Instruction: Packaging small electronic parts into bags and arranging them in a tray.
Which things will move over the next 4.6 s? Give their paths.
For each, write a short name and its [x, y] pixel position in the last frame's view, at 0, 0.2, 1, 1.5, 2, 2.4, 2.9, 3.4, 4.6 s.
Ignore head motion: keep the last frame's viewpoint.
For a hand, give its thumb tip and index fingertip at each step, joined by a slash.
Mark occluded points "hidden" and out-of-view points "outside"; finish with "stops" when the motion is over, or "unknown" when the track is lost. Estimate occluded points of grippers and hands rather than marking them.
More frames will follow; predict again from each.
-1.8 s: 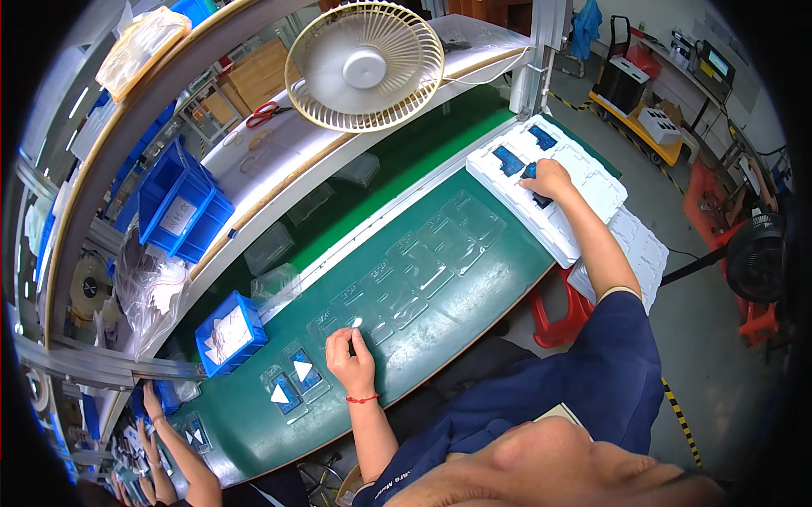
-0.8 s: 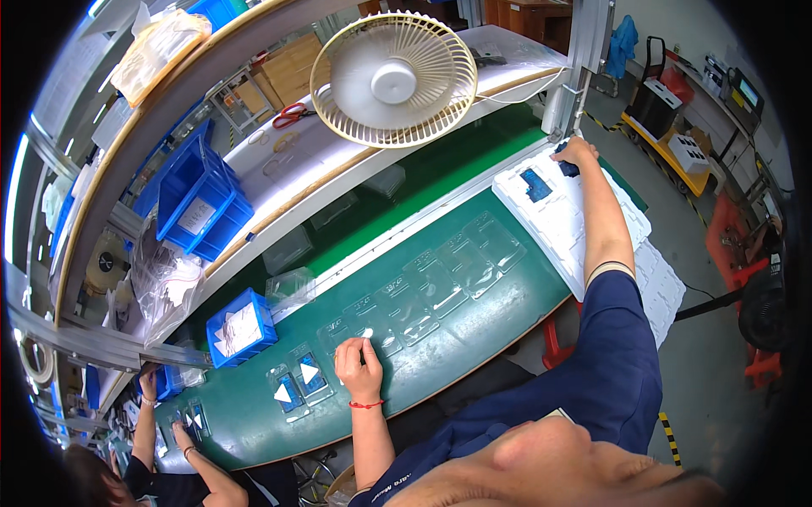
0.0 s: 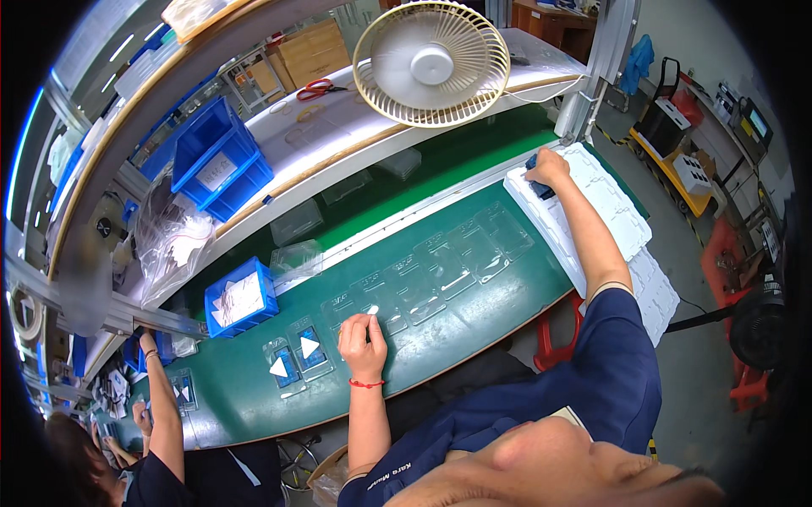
bunch of blue circuit boards: [533, 162] [545, 177] [375, 334] [334, 366] [343, 363] [363, 353] [365, 346] [375, 338] [398, 319]
left hand: [373, 318]/[372, 319] [375, 319]/[373, 319] [397, 353]/[390, 327] [349, 378]/[341, 350] [357, 370]/[350, 353] [380, 363]/[370, 335] [378, 356]/[371, 338] [390, 348]/[386, 323] [413, 324]/[402, 307]
right hand: [534, 176]/[543, 160] [539, 167]/[549, 152] [387, 327]/[383, 312] [353, 317]/[351, 299] [358, 342]/[351, 326] [390, 292]/[387, 274] [385, 311]/[386, 298] [424, 281]/[422, 264] [438, 293]/[440, 279]

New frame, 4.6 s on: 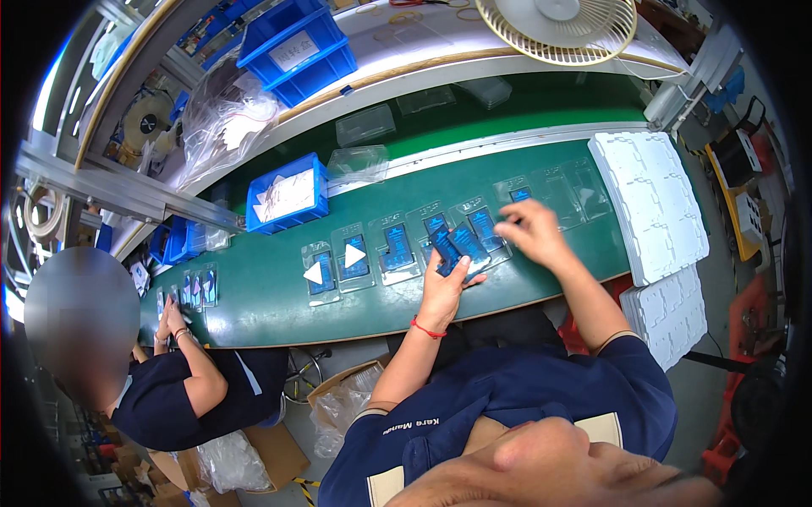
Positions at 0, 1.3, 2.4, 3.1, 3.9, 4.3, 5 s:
clear plastic blister pack: [435, 228] [440, 227] [342, 270] stops
clear plastic blister pack: [587, 188] [584, 184] [506, 198] [507, 204] [507, 211] stops
bunch of white triangular picks: hidden hidden hidden [299, 185] [344, 244] [343, 278] [331, 286]
left hand: [469, 257]/[460, 236] [468, 250]/[457, 226] [363, 240]/[348, 224] [308, 187]/[299, 185] [331, 245]/[328, 247] [335, 282]/[330, 281] [323, 294]/[320, 294]
right hand: [500, 231]/[505, 218] [591, 182]/[594, 161] [495, 234]/[515, 187] unknown

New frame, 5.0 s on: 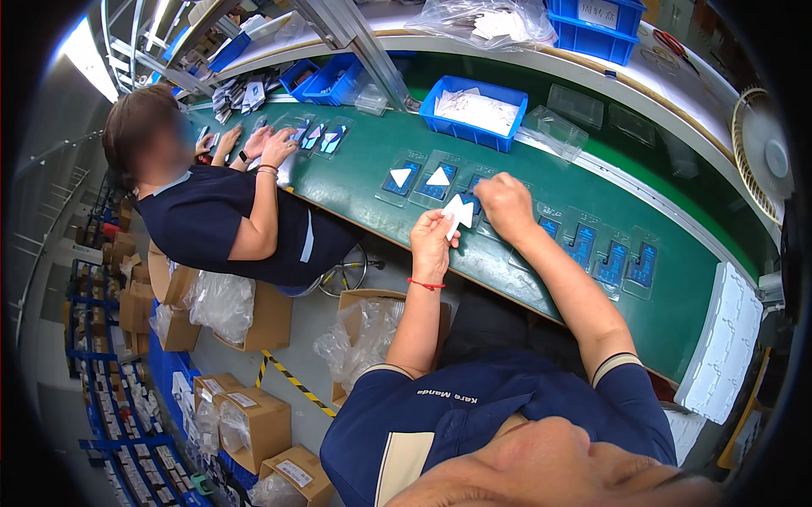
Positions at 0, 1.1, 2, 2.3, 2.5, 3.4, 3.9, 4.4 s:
bunch of white triangular picks: [457, 213] [509, 232] [561, 238] [560, 240] [561, 244] [542, 237] [532, 234] [532, 234]
bunch of white triangular picks: hidden hidden hidden [456, 101] [461, 93] [580, 232] [590, 247] [642, 260]
left hand: [449, 214]/[445, 212] [509, 237]/[504, 204] [473, 126]/[468, 116] [462, 98]/[460, 96] [457, 87]/[455, 85] [581, 233]/[584, 208] [588, 248]/[592, 223] [539, 161]/[543, 153]
right hand: [484, 193]/[481, 190] [530, 233]/[534, 225] [561, 255]/[570, 245] [561, 253]/[569, 246] [568, 248]/[574, 242] [600, 255]/[609, 243] [596, 256]/[603, 237] [647, 260]/[650, 254]

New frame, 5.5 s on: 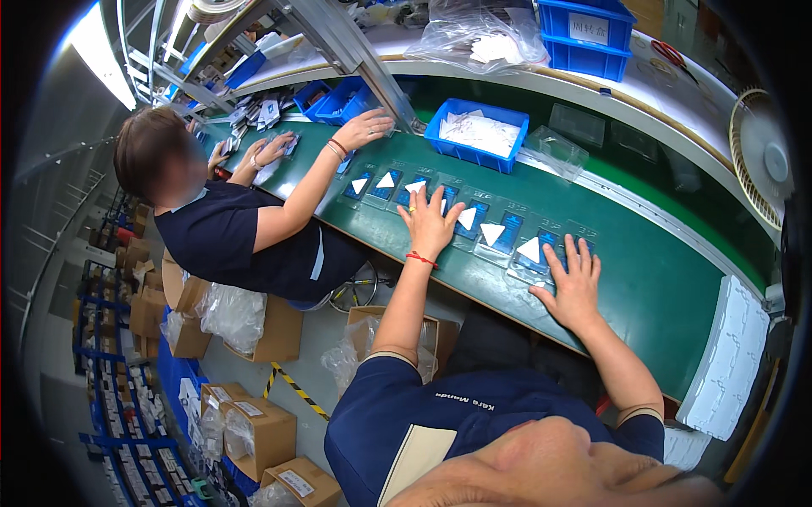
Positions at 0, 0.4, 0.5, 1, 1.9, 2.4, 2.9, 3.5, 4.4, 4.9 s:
white molded tray: [726, 357] [726, 357] [726, 357] [734, 359] [684, 488] [668, 471] [667, 473] [674, 463] stops
clear pack with board and triangle: [359, 185] [373, 175] [383, 172] hidden hidden hidden hidden [343, 172] hidden hidden
clear pack with board and triangle: [386, 184] [391, 182] [394, 180] [364, 175] [364, 175] [364, 175] [364, 175] [364, 175] hidden hidden
clear plastic blister pack: [412, 191] [409, 193] [408, 193] [376, 178] stops
clear plastic blister pack: [443, 202] [438, 203] [437, 203] [407, 188] stops
clear plastic blister pack: [469, 219] [462, 215] [460, 213] [446, 204] stops
clear plastic blister pack: [500, 233] [469, 216] [470, 216] stops
clear plastic blister pack: [535, 251] [504, 233] stops
clear plastic blister pack: [579, 247] [535, 231] [496, 233] [528, 237] stops
stack of clear blister packs: hidden hidden hidden hidden [679, 168] [679, 168] [679, 168] [679, 168] [675, 180] [666, 206]
left hand: [462, 207]/[440, 189] [439, 185]/[427, 177] [484, 185]/[476, 174] [636, 296]/[643, 280] [621, 293]/[633, 280] [619, 291]/[631, 277] [621, 293]/[633, 280] [622, 295]/[634, 280] [629, 292]/[638, 279] [628, 257]/[629, 254]
right hand: [535, 291]/[549, 248] [491, 272]/[507, 230] [495, 268]/[510, 227] [701, 348]/[716, 345] [699, 442]/[697, 451] [667, 420]/[681, 435] [663, 420]/[681, 434] [736, 419]/[739, 422] [665, 198]/[688, 179] [655, 232]/[685, 208]

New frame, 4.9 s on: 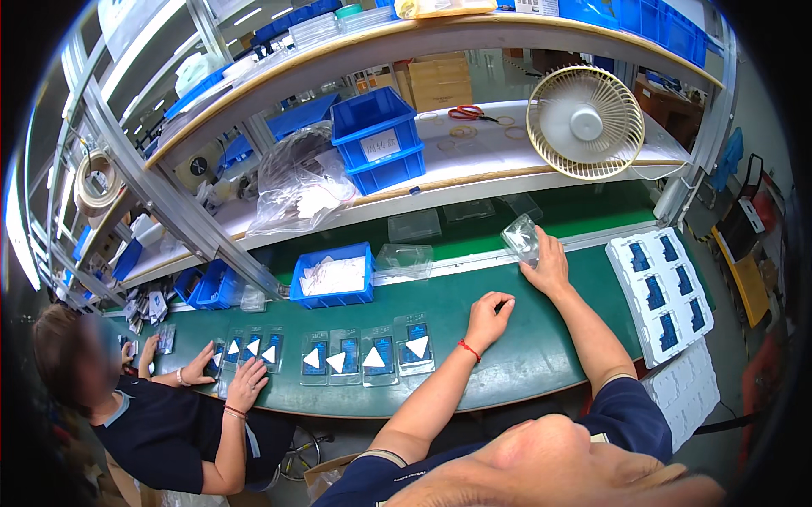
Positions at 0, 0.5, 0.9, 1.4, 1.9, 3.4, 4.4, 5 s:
stack of clear blister packs: [521, 238] [495, 281] [504, 299] [509, 300] [507, 312] [502, 313] [479, 295] [457, 331]
clear plastic blister pack: hidden hidden hidden hidden [551, 286] [548, 327] [556, 328] [556, 328]
left hand: [511, 302]/[511, 299] [491, 284]/[489, 287] [495, 289]/[494, 294] [501, 294]/[501, 299] [499, 299]/[497, 303] [488, 299]/[489, 308] [470, 289]/[476, 290] [446, 322]/[450, 324]
right hand: [524, 265]/[538, 227] [495, 306]/[502, 266] [503, 298]/[505, 283] [581, 291]/[598, 279] [538, 304]/[554, 277] [523, 312]/[539, 272] [480, 313]/[485, 279] [446, 336]/[452, 294]

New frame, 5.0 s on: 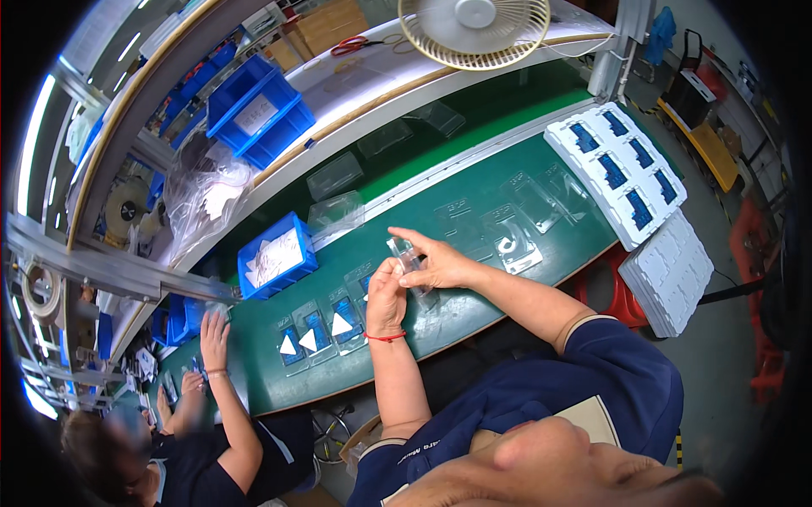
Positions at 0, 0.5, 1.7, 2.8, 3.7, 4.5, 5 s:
stack of clear blister packs: [412, 269] [386, 255] hidden hidden hidden hidden hidden
blue L-shaped circuit board: [665, 186] [665, 186] [665, 186] [659, 170] [631, 192] [649, 146] [635, 136]
left hand: [397, 264]/[402, 265] [369, 267]/[374, 269] [393, 273]/[368, 260] [388, 271]/[370, 261] [387, 271]/[374, 262] [379, 269]/[369, 262] [369, 272]/[364, 268]
right hand: [401, 279]/[393, 233] [419, 250]/[416, 220] [535, 227]/[539, 198] [648, 185]/[658, 173] [623, 206]/[636, 197] [638, 151]/[651, 147] [627, 147]/[639, 141]

